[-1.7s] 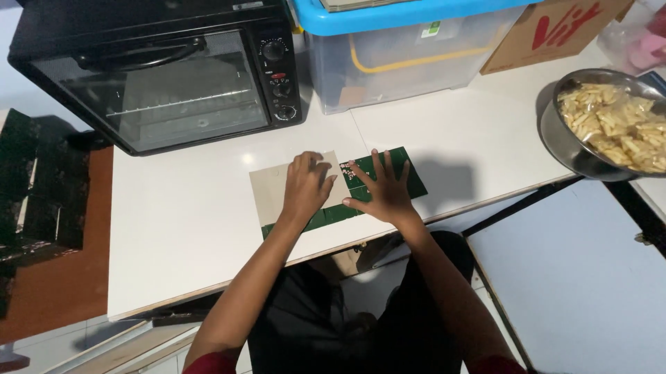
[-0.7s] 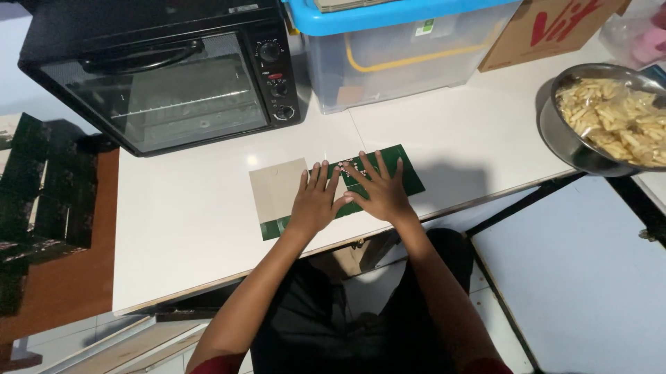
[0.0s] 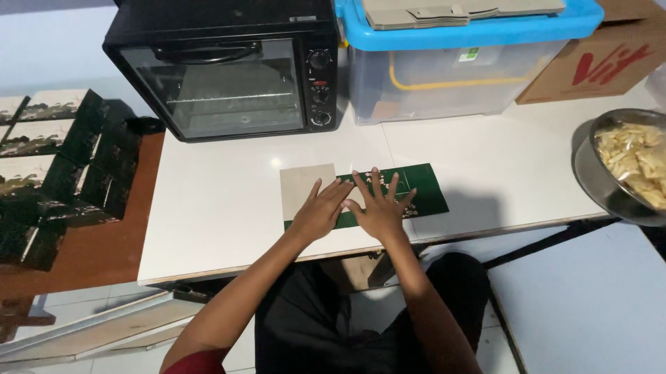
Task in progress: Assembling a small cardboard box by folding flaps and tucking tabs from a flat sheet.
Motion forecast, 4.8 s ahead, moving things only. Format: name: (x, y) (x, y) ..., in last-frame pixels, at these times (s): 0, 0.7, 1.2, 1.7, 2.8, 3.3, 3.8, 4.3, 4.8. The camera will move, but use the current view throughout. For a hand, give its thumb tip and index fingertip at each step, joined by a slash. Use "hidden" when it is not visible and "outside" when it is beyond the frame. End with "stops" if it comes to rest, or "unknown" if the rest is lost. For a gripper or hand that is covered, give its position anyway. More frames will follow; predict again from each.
green and beige folding cardboard box: (361, 196) (365, 192) (370, 191) (370, 191) (366, 191) (365, 193) (371, 194) (368, 202) (359, 213)
left hand: (348, 203)/(354, 186) (320, 181)/(308, 166) (324, 186)/(323, 182) (340, 197)/(331, 183) (322, 214)/(303, 168) (309, 192)/(299, 177) (341, 209)/(319, 189) (338, 210)/(335, 185) (317, 189)/(325, 165)
right hand: (347, 199)/(355, 176) (354, 196)/(357, 171) (356, 193)/(361, 169) (357, 193)/(360, 170) (353, 198)/(360, 173) (347, 217)/(354, 175) (348, 203)/(351, 178) (344, 208)/(354, 184) (403, 238)/(424, 207)

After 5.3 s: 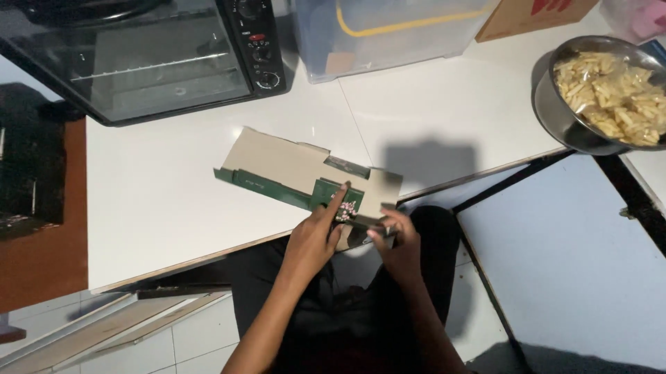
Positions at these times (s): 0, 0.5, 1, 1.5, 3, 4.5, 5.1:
green and beige folding cardboard box: (312, 182) (289, 188) (277, 179) (273, 183) (259, 177) (245, 178) (243, 178)
left hand: (341, 227)/(345, 185) (294, 242)/(287, 243) (280, 246)/(267, 232) (279, 238)/(262, 217) (273, 239)/(262, 212) (269, 247)/(259, 219) (249, 241)/(242, 203)
right hand: (369, 232)/(383, 209) (340, 251)/(344, 247) (286, 226)/(283, 216) (297, 240)/(286, 222) (293, 239)/(282, 221) (274, 250)/(263, 229) (273, 246)/(264, 228)

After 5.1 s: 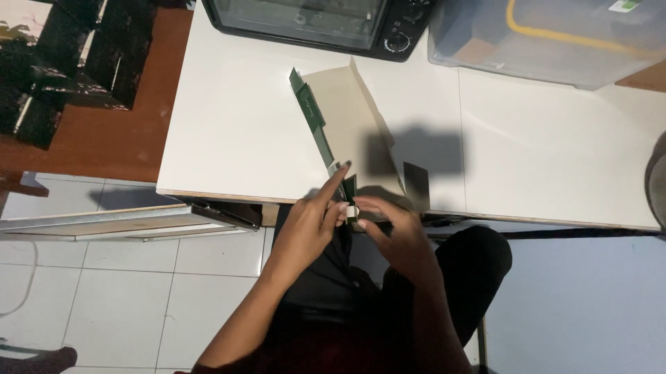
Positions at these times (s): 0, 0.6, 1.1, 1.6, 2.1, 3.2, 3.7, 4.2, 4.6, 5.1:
green and beige folding cardboard box: (356, 140) (369, 142) (372, 143) (390, 151) (377, 151) (369, 142) (372, 145) (374, 144) (370, 144) (376, 148)
left hand: (340, 207)/(346, 165) (354, 205)/(336, 166) (296, 174)/(315, 146) (372, 224)/(354, 187) (341, 215)/(337, 207) (367, 193)/(351, 203) (363, 200)/(351, 211) (367, 202)/(362, 206) (363, 204)/(364, 206) (385, 224)/(385, 213)
right hand: (357, 220)/(353, 198) (355, 218)/(335, 167) (403, 207)/(379, 169) (361, 200)/(356, 190) (362, 205)/(364, 197) (370, 214)/(393, 188) (365, 214)/(379, 191) (365, 213)/(379, 191) (362, 211)/(378, 189) (369, 215)/(372, 203)

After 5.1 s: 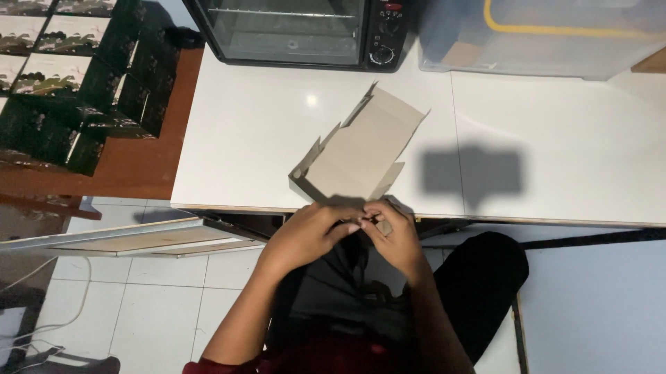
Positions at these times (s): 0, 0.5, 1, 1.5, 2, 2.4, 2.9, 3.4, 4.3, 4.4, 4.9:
green and beige folding cardboard box: (356, 154) (381, 173) (368, 171) (387, 156) (396, 164) (396, 165) (390, 166) (375, 177) (367, 167) (376, 168) (374, 165)
left hand: (360, 224)/(365, 215) (332, 192)/(334, 176) (317, 202)/(319, 177) (339, 175)/(329, 159) (334, 183)/(338, 186) (345, 181)/(345, 183) (343, 186)/(347, 189) (324, 185)/(331, 169) (361, 217)/(376, 205) (351, 214)/(366, 210) (345, 220)/(360, 220)
right hand: (359, 219)/(362, 207) (389, 172)/(391, 153) (334, 151)/(328, 131) (348, 177)/(353, 176) (355, 186)/(360, 189) (350, 185)/(358, 186) (353, 186)/(358, 181) (329, 219)/(332, 183) (383, 210)/(380, 197) (388, 203)/(387, 201) (392, 191)/(393, 194)

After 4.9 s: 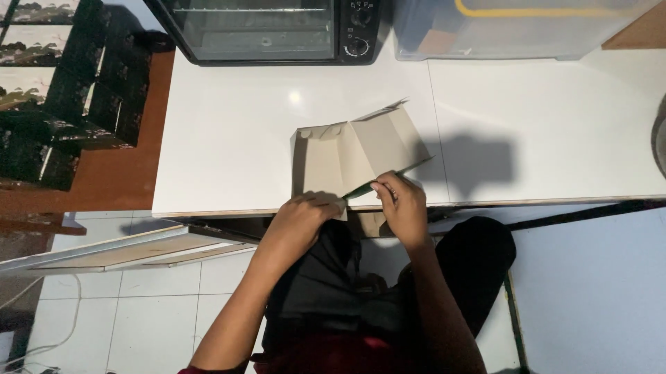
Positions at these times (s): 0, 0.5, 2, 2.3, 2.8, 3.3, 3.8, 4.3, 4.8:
green and beige folding cardboard box: (353, 159) (331, 152) (316, 156) (316, 154) (321, 153) (327, 155) (319, 156) (319, 158) (321, 164)
left hand: (327, 216)/(342, 215) (345, 190)/(356, 165) (330, 193)/(341, 182) (328, 190)/(339, 180) (330, 186)/(340, 178) (330, 187)/(348, 188) (336, 192)/(339, 178) (337, 208)/(338, 167) (335, 204)/(342, 179)
right hand: (372, 184)/(374, 187) (356, 190)/(351, 177) (346, 193)/(342, 196) (346, 197)/(344, 201) (344, 198)/(343, 202) (344, 194)/(343, 199) (345, 189)/(353, 180) (345, 195)/(351, 180) (344, 198)/(349, 191)

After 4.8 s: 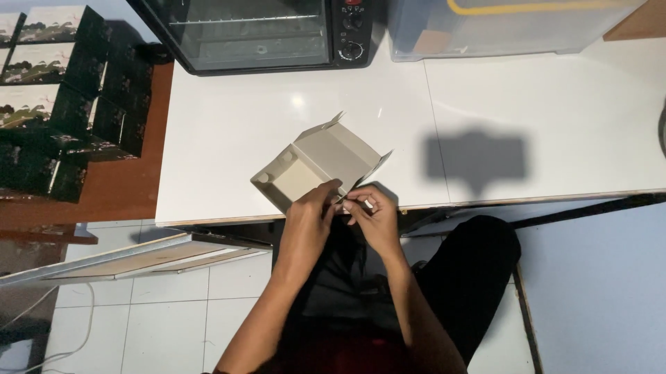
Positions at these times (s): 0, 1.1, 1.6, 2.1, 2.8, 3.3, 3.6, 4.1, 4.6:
green and beige folding cardboard box: (319, 168) (415, 150) (420, 94) (439, 108) (435, 116) (441, 118) (441, 121) (436, 119) (405, 137)
left hand: (334, 208)/(340, 183) (379, 157)/(357, 109) (379, 72)/(378, 43) (389, 98)/(404, 77) (400, 90)/(404, 90) (406, 101)/(407, 96) (412, 110)/(413, 103) (409, 102)/(414, 74) (380, 80)/(400, 65)
right hand: (344, 202)/(349, 194) (431, 153)/(499, 111) (473, 98)/(528, 71) (416, 51)/(414, 40) (414, 93)/(419, 86) (422, 103)/(425, 91) (428, 107)/(425, 101) (394, 118)/(402, 98) (438, 136)/(456, 96)

